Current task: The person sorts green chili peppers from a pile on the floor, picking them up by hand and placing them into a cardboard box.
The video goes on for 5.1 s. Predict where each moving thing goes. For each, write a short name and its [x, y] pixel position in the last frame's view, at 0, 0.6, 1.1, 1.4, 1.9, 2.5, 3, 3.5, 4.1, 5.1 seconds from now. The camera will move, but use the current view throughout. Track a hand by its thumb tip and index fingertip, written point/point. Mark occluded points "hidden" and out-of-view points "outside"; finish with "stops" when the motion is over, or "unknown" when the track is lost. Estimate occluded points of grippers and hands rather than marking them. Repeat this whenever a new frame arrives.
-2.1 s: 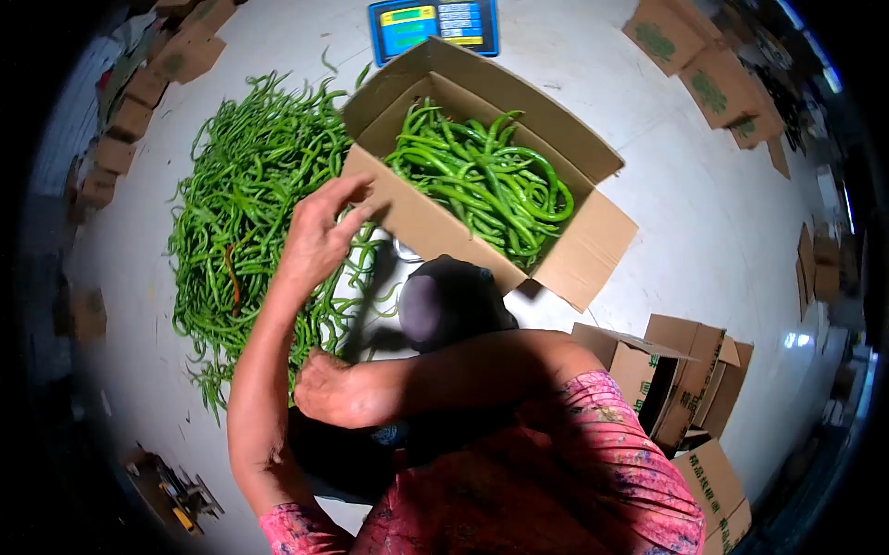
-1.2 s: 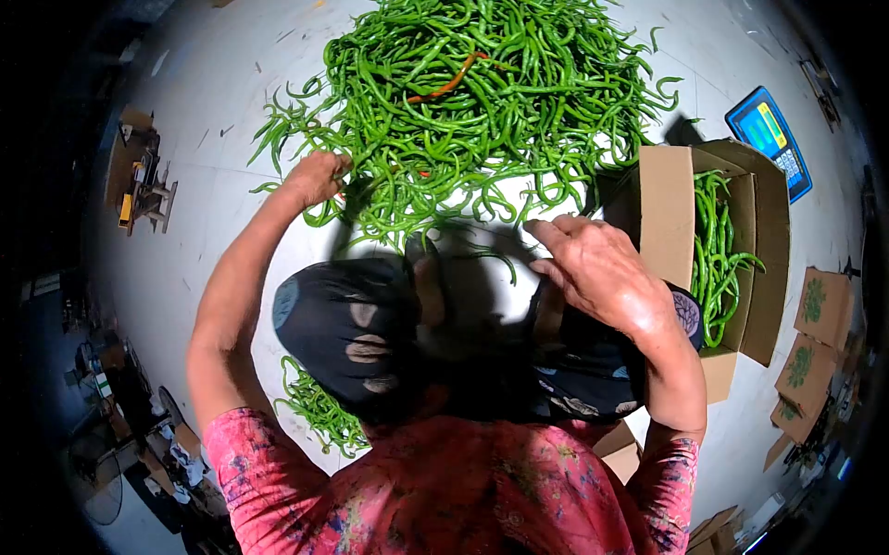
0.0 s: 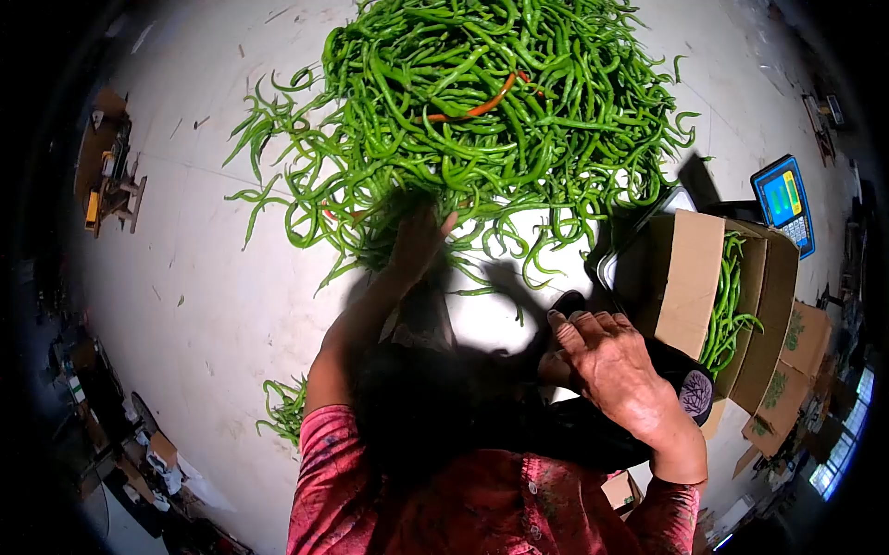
bunch of green chili peppers: [414, 208] [429, 201] [449, 210] [455, 216] [468, 178] [634, 364] [623, 368] [594, 371] [646, 354] [640, 350]
long green chili pepper: hidden hidden hidden hidden [665, 164] [775, 310] [778, 280] [786, 318] [811, 357] hidden
curled green chili pepper: hidden hidden hidden hidden [504, 172] [646, 358] [612, 387] [573, 388] [621, 374] [638, 363]
left hand: [441, 228]/[452, 214] [432, 237]/[449, 212] [439, 241]/[449, 203] [434, 242]/[451, 189] [490, 160]/[485, 63] [656, 371]/[684, 259] [636, 393]/[678, 258] [599, 404]/[653, 220] [644, 384]/[691, 243] [666, 367]/[686, 247]
right hand: [584, 361]/[565, 315] [587, 367]/[567, 320] [596, 364]/[582, 323] [616, 363]/[606, 335] [643, 349]/[658, 317] [757, 304]/[734, 260] [786, 274]/[779, 263] [798, 317]/[784, 295] [813, 356]/[808, 359] [775, 353]/[767, 330]

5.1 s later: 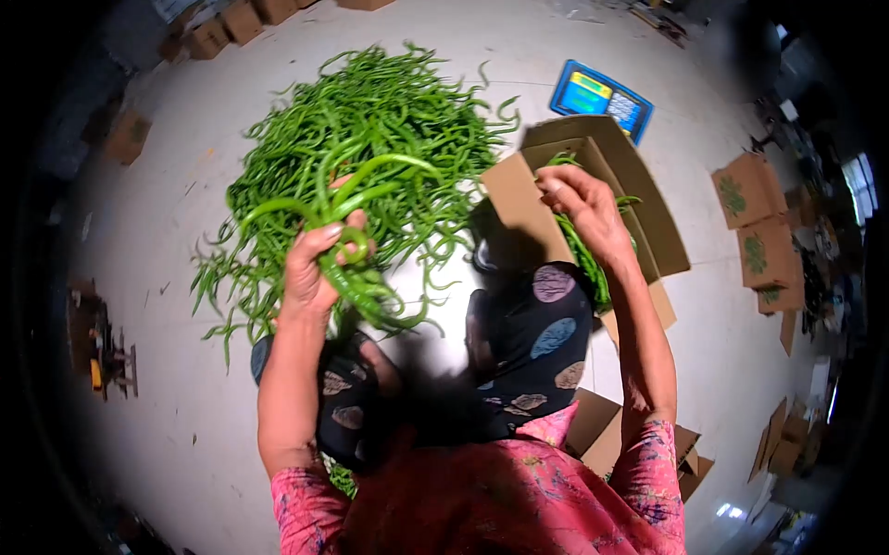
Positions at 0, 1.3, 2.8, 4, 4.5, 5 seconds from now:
bunch of green chili peppers: [344, 239] [350, 252] [370, 254] [377, 251] [375, 264] [377, 262]
curled green chili pepper: [354, 247] [512, 195] hidden hidden hidden hidden
left hand: [337, 230]/[348, 184] [330, 218]/[345, 195] [368, 237]/[380, 209] [337, 224]/[362, 210] [333, 219]/[366, 218] [366, 236]/[380, 219]
right hand: [549, 183]/[540, 179] [546, 216]/[542, 229] [382, 259]/[388, 247] [382, 291]/[386, 252] [393, 275]/[380, 258] [482, 221]/[457, 213]

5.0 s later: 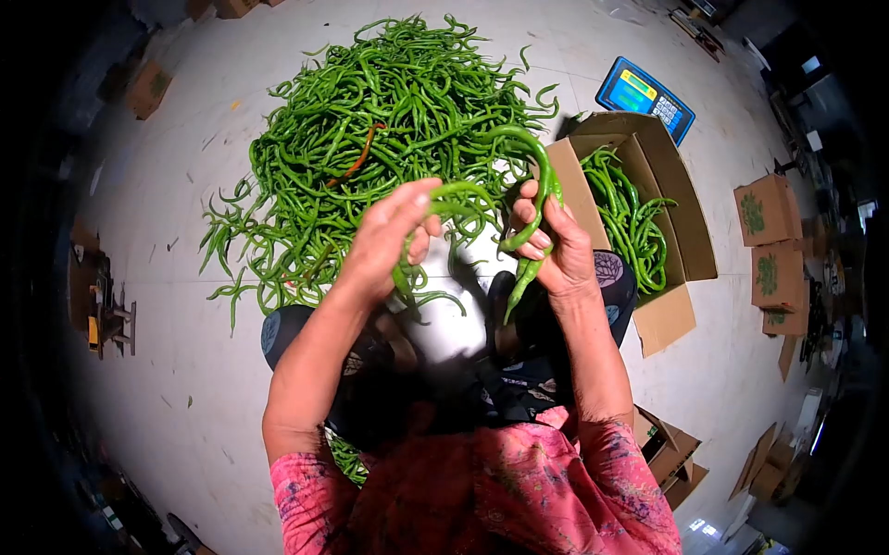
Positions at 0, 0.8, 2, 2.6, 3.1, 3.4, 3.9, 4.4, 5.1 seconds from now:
bunch of green chili peppers: [433, 229] [415, 245] [467, 202] [481, 204] [460, 200] [421, 195] [448, 221] [474, 243] [460, 253]
left hand: [426, 199]/[437, 184] [376, 176]/[392, 160] [410, 187]/[419, 160] [439, 204]/[447, 184] [484, 230]/[462, 199] [443, 211]/[452, 200] [452, 219]/[486, 201] [476, 223]/[500, 220] [459, 210]/[484, 227]
right hand: [553, 200]/[527, 188] [410, 302]/[420, 289] [500, 247]/[489, 232] [464, 216]/[458, 204] [451, 243]/[458, 216] [444, 275]/[440, 230] [526, 240]/[527, 194] [493, 196]/[473, 191] [469, 228]/[462, 199]

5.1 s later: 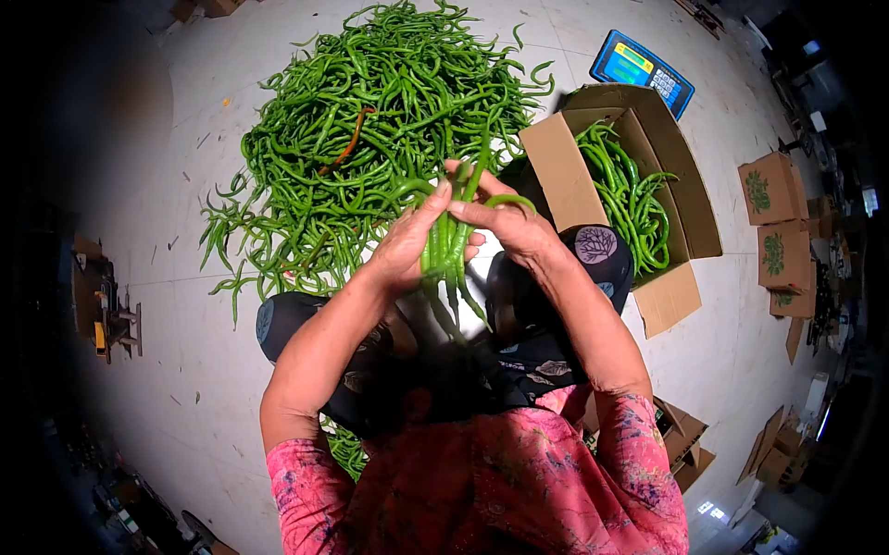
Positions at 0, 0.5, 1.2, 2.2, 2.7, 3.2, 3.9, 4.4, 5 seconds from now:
bunch of green chili peppers: [447, 233] [419, 235] [522, 131] [648, 208] [642, 217] [641, 217] [626, 189] stops
left hand: [443, 188]/[471, 205] [451, 210]/[453, 200] [553, 144]/[560, 126] [646, 217]/[670, 204] [655, 240]/[668, 233] [647, 216]/[655, 222] [590, 150]/[595, 134] [499, 219]/[500, 218] [442, 301]/[441, 301]
right hand: [453, 206]/[446, 177] [458, 195]/[442, 202] [462, 306]/[453, 273] [466, 314]/[471, 289] [458, 338]/[458, 319] [484, 332]/[488, 306] [447, 333]/[455, 326] [494, 265]/[498, 244] [463, 303]/[459, 258]

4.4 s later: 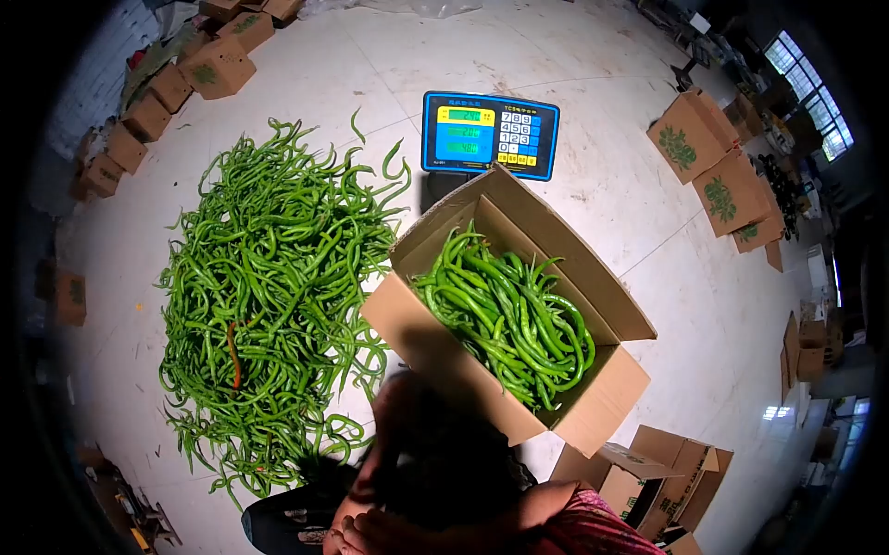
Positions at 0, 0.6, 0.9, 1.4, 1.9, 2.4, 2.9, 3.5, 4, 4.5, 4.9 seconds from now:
bunch of green chili peppers: hidden hidden hidden hidden hidden hidden [288, 451] [311, 438] [292, 457] [230, 489] [200, 507]
left hand: [396, 387]/[398, 383] [388, 465]/[389, 463] [393, 502]/[394, 497] [384, 457]/[382, 449] [345, 458]/[343, 453] [374, 445]/[373, 445] [304, 454]/[297, 456] [322, 443]/[311, 443] [300, 471]/[295, 464] [240, 509]/[228, 483] [217, 532]/[207, 500]
right hand: outside/[347, 544] outside/[332, 545] outside/[335, 549] outside/[344, 554] [363, 547]/[344, 535] [358, 539]/[340, 529] [358, 546]/[340, 533] outside/[346, 544] [352, 539]/[348, 528] [359, 523]/[351, 520] [254, 497]/[242, 460]

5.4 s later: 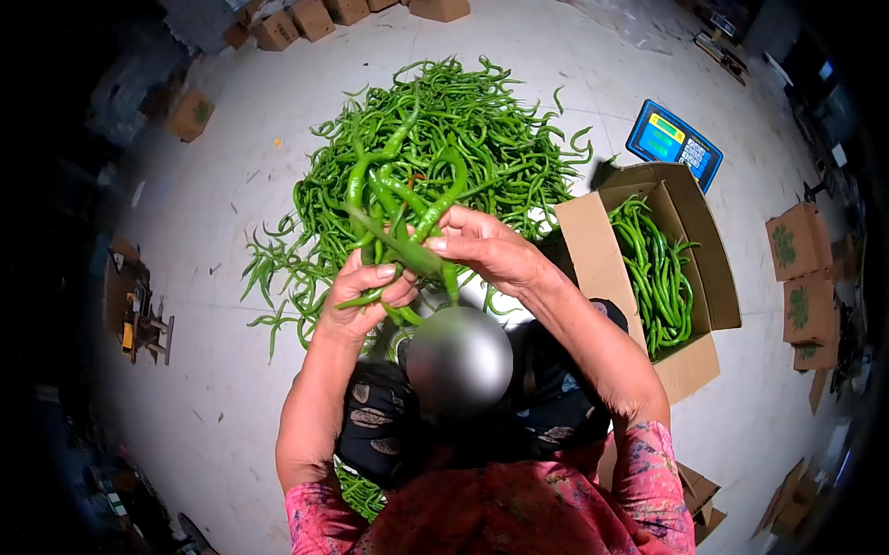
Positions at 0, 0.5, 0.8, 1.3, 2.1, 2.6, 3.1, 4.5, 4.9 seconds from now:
bunch of green chili peppers: [396, 229] [425, 230] [429, 236] [410, 232] [414, 243] [443, 239] [438, 249] [438, 242] [438, 239]
left hand: [386, 272]/[410, 230] [424, 258]/[436, 231] [427, 247]/[441, 228] [397, 232]/[405, 215] [422, 246]/[430, 227] [433, 253]/[443, 234] [428, 255]/[434, 217] [412, 234]/[424, 213] [422, 245]/[431, 217]
right hand: [432, 240]/[416, 232] [473, 199]/[460, 193] [481, 194]/[469, 193] [494, 209]/[491, 197] [519, 178]/[498, 176] [476, 215]/[467, 207] [445, 248]/[442, 233] [442, 255]/[438, 231] [445, 243]/[447, 229]

